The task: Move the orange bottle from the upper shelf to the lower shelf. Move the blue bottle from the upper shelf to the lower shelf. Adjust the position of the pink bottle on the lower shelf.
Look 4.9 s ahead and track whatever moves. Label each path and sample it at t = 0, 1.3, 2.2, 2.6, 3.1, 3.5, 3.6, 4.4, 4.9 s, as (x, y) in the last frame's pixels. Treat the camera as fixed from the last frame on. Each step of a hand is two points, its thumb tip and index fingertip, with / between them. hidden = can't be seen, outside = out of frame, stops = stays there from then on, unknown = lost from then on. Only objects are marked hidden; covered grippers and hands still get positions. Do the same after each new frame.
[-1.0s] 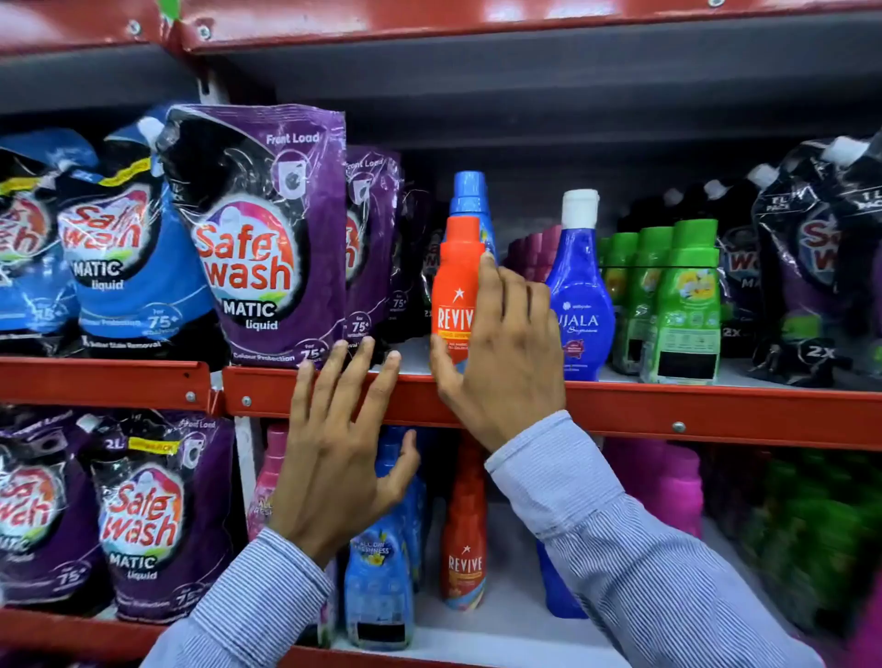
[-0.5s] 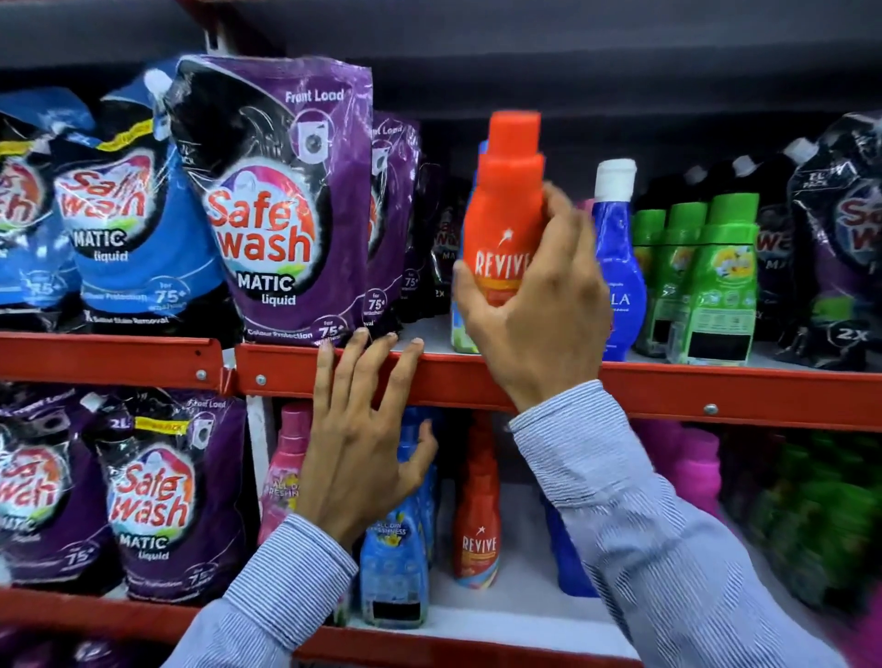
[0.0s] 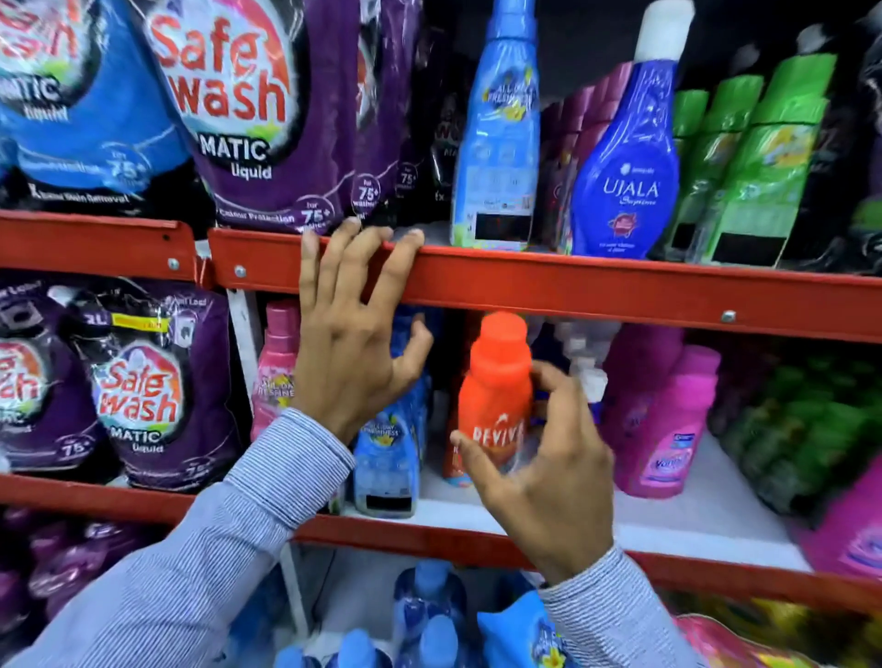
orange Revive bottle: (495, 399) (468, 469) stops
blue Ujala bottle with white cap: (631, 158) (631, 158) (810, 216) (626, 440) (609, 472) (662, 480) stops
pink Vanish bottle: (852, 530) (852, 530) (852, 530) (852, 530) (852, 530) (852, 530) (852, 530) (820, 458) (709, 451)
left hand: (412, 312)/(402, 229) (507, 325)/(497, 230) (529, 325)/(530, 237) (529, 315)/(523, 239) (536, 322)/(526, 239) (672, 529)/(668, 454) (682, 571)/(674, 510) (645, 602)/(640, 536) (644, 598)/(642, 533)
right hand: (456, 433)/(522, 366) (600, 246)/(671, 161) (665, 292)/(826, 196) (562, 477)/(625, 420) (540, 508)/(597, 453) (725, 514)/(791, 475) (785, 522)/outside (727, 501)/(804, 486) (654, 503)/(722, 481)

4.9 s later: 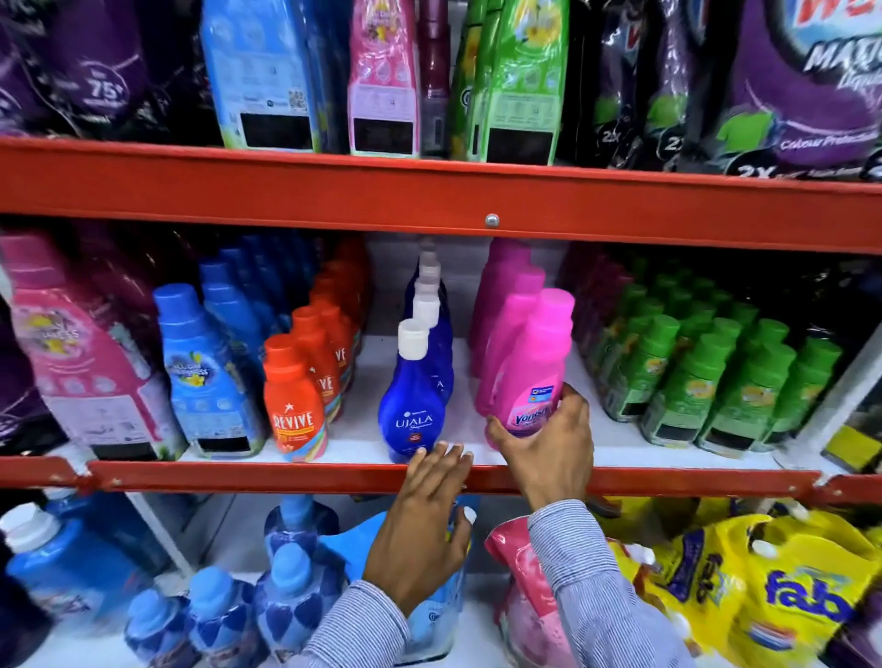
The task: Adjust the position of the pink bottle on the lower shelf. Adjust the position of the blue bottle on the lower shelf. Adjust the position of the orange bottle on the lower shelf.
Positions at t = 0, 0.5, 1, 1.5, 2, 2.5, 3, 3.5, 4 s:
left hand: (467, 505)/(474, 447) (400, 464)/(384, 418) (405, 452)/(390, 394) (406, 456)/(395, 399) (283, 442)/(261, 411) (299, 443)/(267, 401) (304, 448)/(269, 399) (429, 465)/(437, 427) (515, 451)/(499, 400)
right hand: (487, 420)/(554, 394) (473, 427)/(488, 400) (443, 430)/(447, 402) (448, 431)/(451, 403) (361, 440)/(352, 411) (316, 428)/(323, 406) (325, 428)/(328, 405) (517, 445)/(515, 428) (556, 429)/(547, 400)

